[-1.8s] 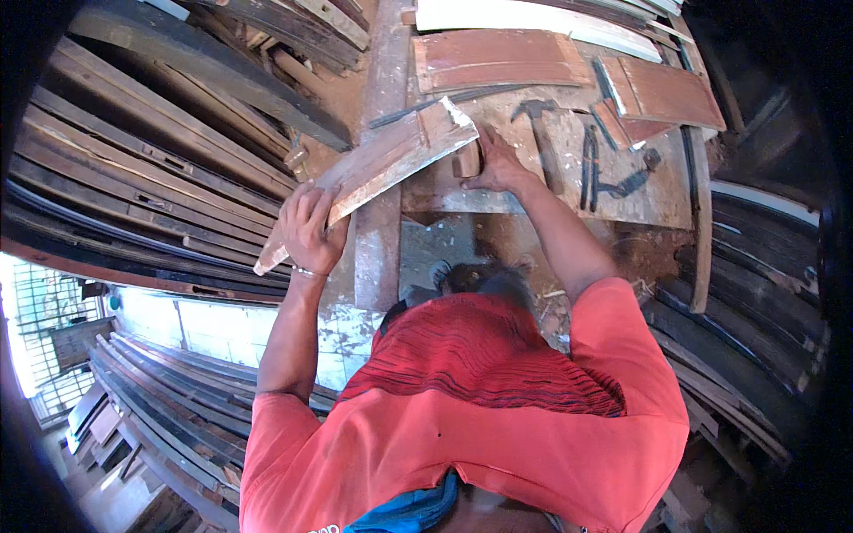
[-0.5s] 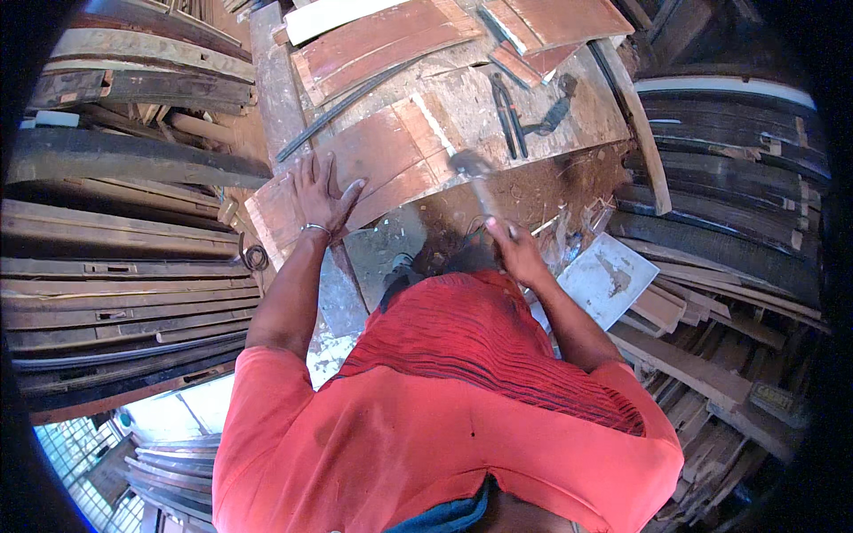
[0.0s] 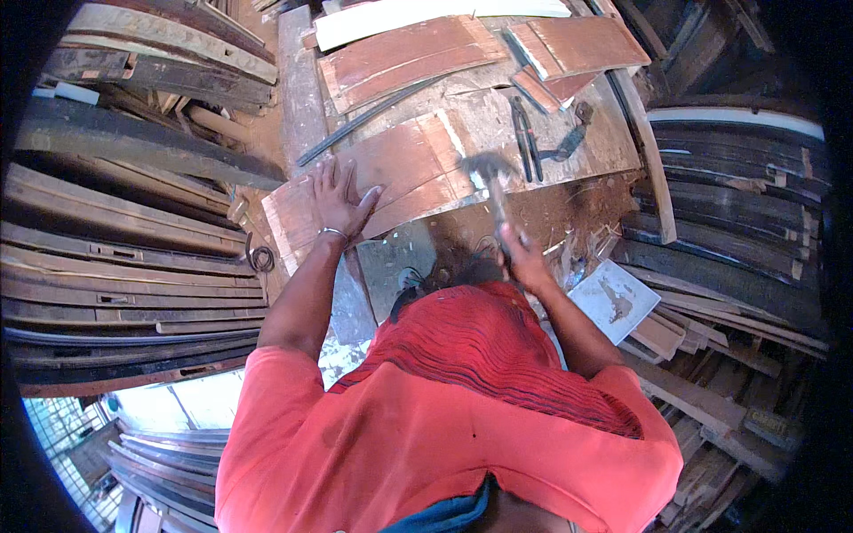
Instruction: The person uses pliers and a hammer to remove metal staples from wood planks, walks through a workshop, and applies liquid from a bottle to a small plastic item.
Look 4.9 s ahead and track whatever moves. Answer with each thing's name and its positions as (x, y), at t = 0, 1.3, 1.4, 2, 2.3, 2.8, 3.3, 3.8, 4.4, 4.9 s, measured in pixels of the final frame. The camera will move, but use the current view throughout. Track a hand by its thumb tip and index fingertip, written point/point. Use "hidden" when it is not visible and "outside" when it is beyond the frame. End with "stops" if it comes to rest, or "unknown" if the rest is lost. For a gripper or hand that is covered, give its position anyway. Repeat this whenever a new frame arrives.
brown plank with white-painted face: (371, 184) (376, 180) (374, 183) (340, 133) (359, 151) (341, 156) (352, 146) (349, 141) (359, 137) (341, 141)
claw hammer with wooden handle: (496, 197) (475, 121) stops
black long-handled pliers: (525, 139) (520, 130) (519, 131) (481, 179) (483, 185) (459, 159) (473, 143) (441, 134) (416, 184) (562, 354)
left hand: (378, 193)/(351, 162) (382, 226)/(377, 183) (375, 227)/(376, 185) (325, 158)/(310, 148) (352, 156)/(334, 133) (346, 156)/(317, 132) (350, 159)/(314, 132) (342, 153)/(310, 127) (332, 143)/(304, 124) (330, 138)/(302, 125)
right hand: (501, 227)/(499, 244) (520, 164)/(529, 138) (521, 161)/(528, 138) (491, 199)/(487, 182) (495, 198)/(483, 177) (475, 178)/(460, 157) (482, 154)/(472, 145) (438, 155)/(436, 141) (430, 208)/(432, 186) (550, 356)/(560, 355)

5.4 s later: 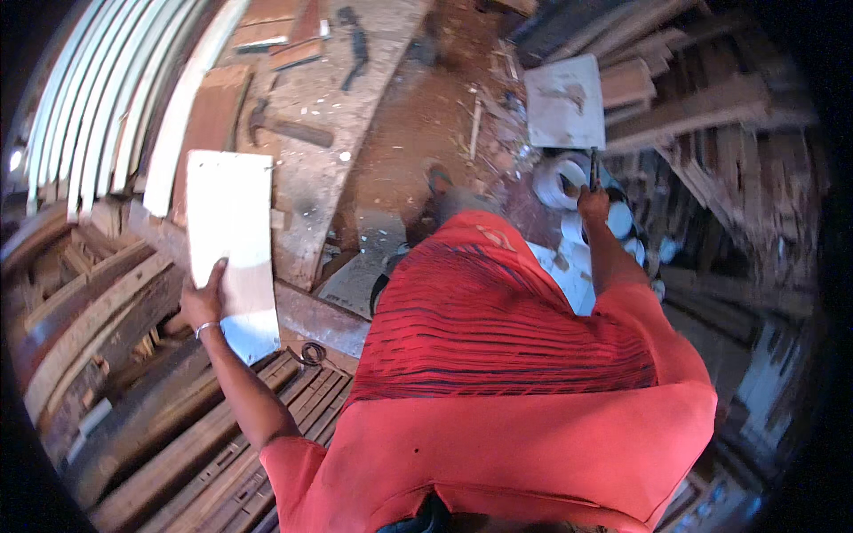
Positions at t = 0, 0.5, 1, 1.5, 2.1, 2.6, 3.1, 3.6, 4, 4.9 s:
brown plank with white-painted face: (232, 251) (232, 241) (229, 243) (232, 243) (232, 238) (234, 233) (249, 244) (246, 248) (244, 247) (228, 247)
black long-handled pliers: (594, 177) (337, 186) (313, 185) (347, 192) (330, 154) (316, 184) (328, 160) (318, 155) (310, 162) (316, 175)
left hand: (223, 264)/(199, 275) (227, 259)/(200, 277) (225, 258)/(202, 269) (223, 256)/(205, 271) (222, 255)/(205, 266) (219, 246)/(211, 257) (227, 258)/(222, 265) (229, 261)/(221, 270) (230, 263)/(219, 275) (217, 254)/(201, 284)
right hand: (578, 186)/(585, 190) (346, 188)/(339, 191) (311, 190)/(305, 194) (339, 208)/(329, 193) (330, 155)/(319, 157) (318, 212)/(318, 200) (328, 171)/(314, 165) (312, 162)/(306, 166) (300, 166)/(295, 176) (328, 197)/(311, 185)

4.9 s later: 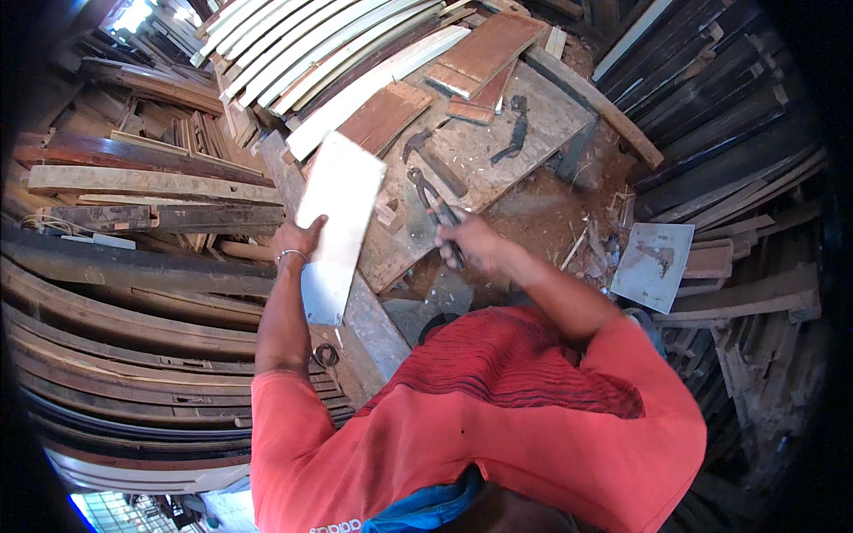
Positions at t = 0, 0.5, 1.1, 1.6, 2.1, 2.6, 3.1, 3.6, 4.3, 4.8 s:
brown plank with white-painted face: (336, 220) (329, 224) (347, 221) (361, 223) (441, 138) (478, 47) stops
split brown plank with white-painted face: (380, 120) (380, 120) (380, 120) (380, 120) (380, 120) (380, 120) (362, 141) (346, 134) (358, 224) (374, 262)
black long-handled pliers: (436, 213) (595, 325) (640, 302) (474, 160) (466, 154) (456, 148) stops
left hand: (326, 218)/(295, 230) (320, 221)/(287, 218) (340, 236)/(315, 224) (361, 252)/(344, 245) (463, 183)/(446, 155) (429, 308)/(423, 313) (471, 375)/(471, 377) (454, 381)/(456, 382) (338, 318)/(341, 312) (334, 323)/(342, 322)
right hand: (441, 230)/(432, 216) (589, 325)/(601, 315) (623, 315)/(631, 321) (476, 196)/(478, 179) (463, 135)/(454, 139) (501, 35)/(497, 38) (398, 110)/(397, 116) (377, 98)/(374, 103) (426, 157)/(414, 161) (428, 230)/(431, 246)

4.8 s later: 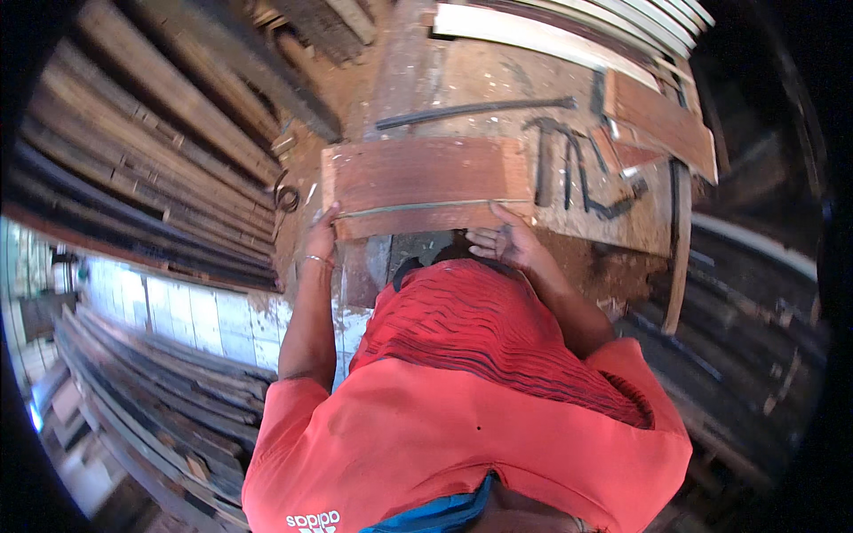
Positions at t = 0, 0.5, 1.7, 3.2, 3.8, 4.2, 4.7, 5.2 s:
split brown plank with white-painted face: (426, 185) (442, 181) (447, 182) (449, 179) (452, 185) (472, 130) (516, 152) (483, 173)
claw hammer with wooden handle: (544, 160) (544, 160) (559, 178) (547, 158) (549, 180) stops
black long-handled pliers: (576, 169) (576, 169) (576, 169) (576, 169) (571, 163) (581, 192) (560, 234) (551, 240)
left hand: (338, 200)/(343, 201) (402, 176)/(389, 154) (431, 174)/(416, 150) (432, 169)/(415, 144) (428, 220)/(452, 185) (434, 138)/(422, 110) (467, 132)/(443, 118) (454, 153)/(424, 130)
right hand: (495, 206)/(480, 216) (544, 178)/(558, 181) (575, 192)/(568, 187) (551, 178)/(557, 178) (566, 187)/(577, 186) (565, 218)/(569, 215) (553, 256)/(554, 245) (558, 256)/(551, 245)

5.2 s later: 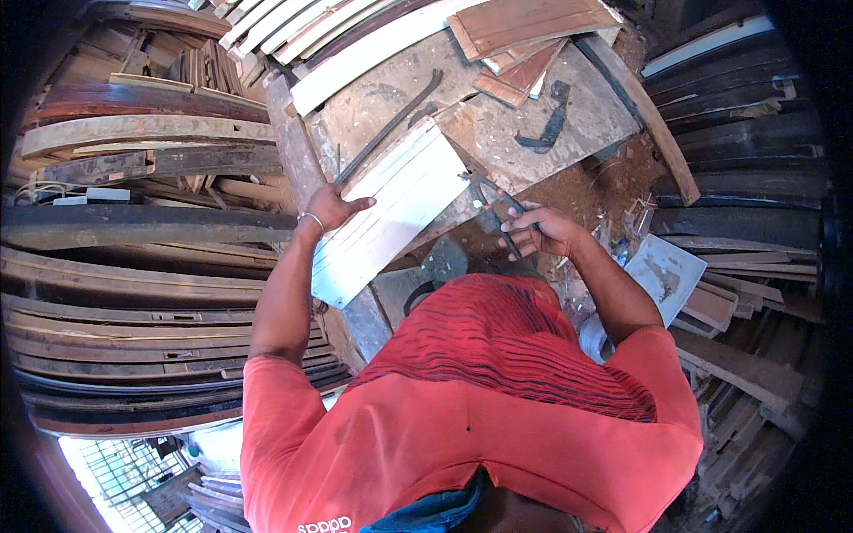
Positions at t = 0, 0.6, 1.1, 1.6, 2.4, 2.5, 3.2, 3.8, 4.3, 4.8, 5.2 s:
split brown plank with white-painted face: (386, 211) (385, 209) (387, 207) (388, 204) (387, 206) (389, 204) (381, 200) (388, 206) (272, 234) (318, 381) (339, 380)
black long-handled pliers: (498, 213) (494, 203) (466, 217) (490, 210) (474, 214) (473, 214) (594, 361) (630, 355) (519, 176) (477, 158) (477, 158)
left hand: (372, 202)/(346, 199) (377, 212)/(346, 198) (381, 204)/(346, 197) (381, 204)/(339, 194) (385, 199)/(340, 192) (385, 198)/(341, 191) (376, 186)/(332, 169) (369, 194)/(322, 184) (230, 260)/(261, 257) (276, 338)/(269, 328) (292, 314)/(285, 299)
right hand: (516, 221)/(508, 214) (511, 222)/(502, 220) (458, 248)/(462, 256) (491, 223)/(491, 228) (470, 237)/(470, 233) (468, 240)/(470, 231) (584, 356)/(590, 350) (607, 363)/(614, 362) (530, 197)/(533, 183) (469, 229)/(468, 220) (440, 252)/(418, 271)

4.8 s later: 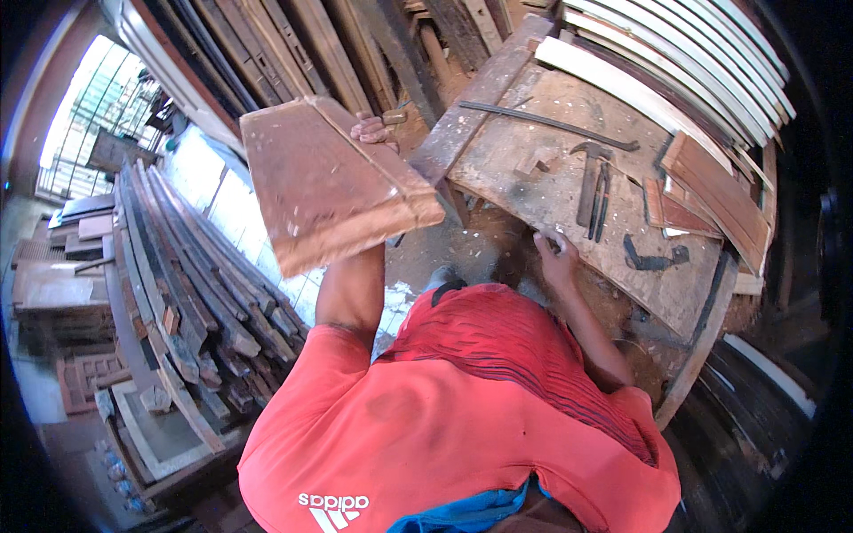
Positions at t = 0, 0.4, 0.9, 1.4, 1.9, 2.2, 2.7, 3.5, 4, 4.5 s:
split brown plank with white-painted face: (336, 180) (369, 179) (614, 153) (714, 182) (714, 182) hidden hidden hidden hidden hidden
left hand: (349, 126)/(357, 114) (398, 114)/(414, 99) (339, 178)/(345, 176) (347, 331)/(352, 335) (300, 308)/(297, 300) (251, 356)/(242, 331) (204, 315)/(195, 297) (159, 243)/(155, 236) (144, 216)/(142, 207) (137, 195)/(137, 190)
right hand: (536, 235)/(541, 231) (522, 206)/(489, 203) (608, 197)/(604, 186) (651, 179)/(651, 185) (360, 269)/(366, 259) (355, 249)/(364, 241) (322, 218)/(330, 216) (206, 206)/(212, 204) (218, 176)/(223, 176) (202, 156)/(208, 152)

